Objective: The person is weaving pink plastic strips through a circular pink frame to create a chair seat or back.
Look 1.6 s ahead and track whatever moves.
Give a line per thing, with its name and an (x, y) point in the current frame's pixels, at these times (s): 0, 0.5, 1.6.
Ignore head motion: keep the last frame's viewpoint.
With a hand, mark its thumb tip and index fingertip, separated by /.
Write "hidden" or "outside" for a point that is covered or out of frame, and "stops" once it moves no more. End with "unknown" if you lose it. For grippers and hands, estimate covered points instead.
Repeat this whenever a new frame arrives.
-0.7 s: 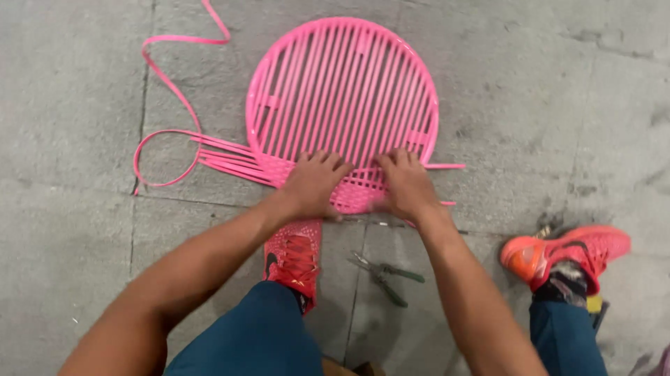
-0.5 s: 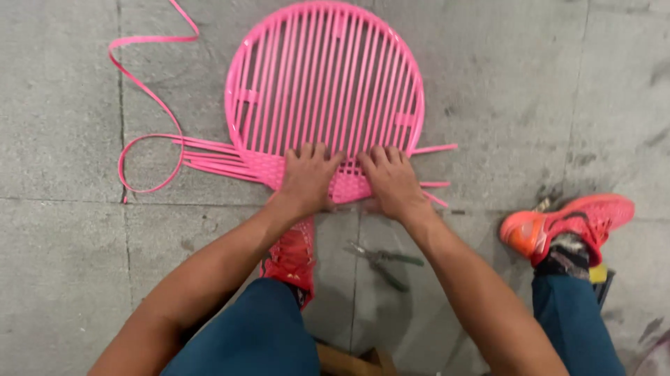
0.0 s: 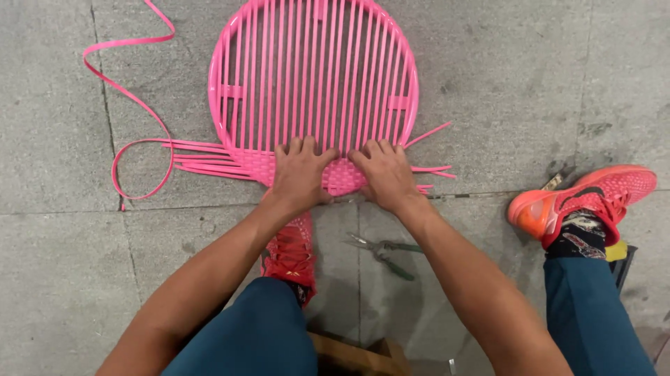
pink plastic weaving strip: (309, 157) (299, 161) (293, 158)
left hand: (332, 200)/(337, 153) (365, 193)/(374, 158) (352, 192)/(372, 156)
right hand: (360, 186)/(351, 155) (403, 167)/(392, 147) (389, 158)/(388, 151)

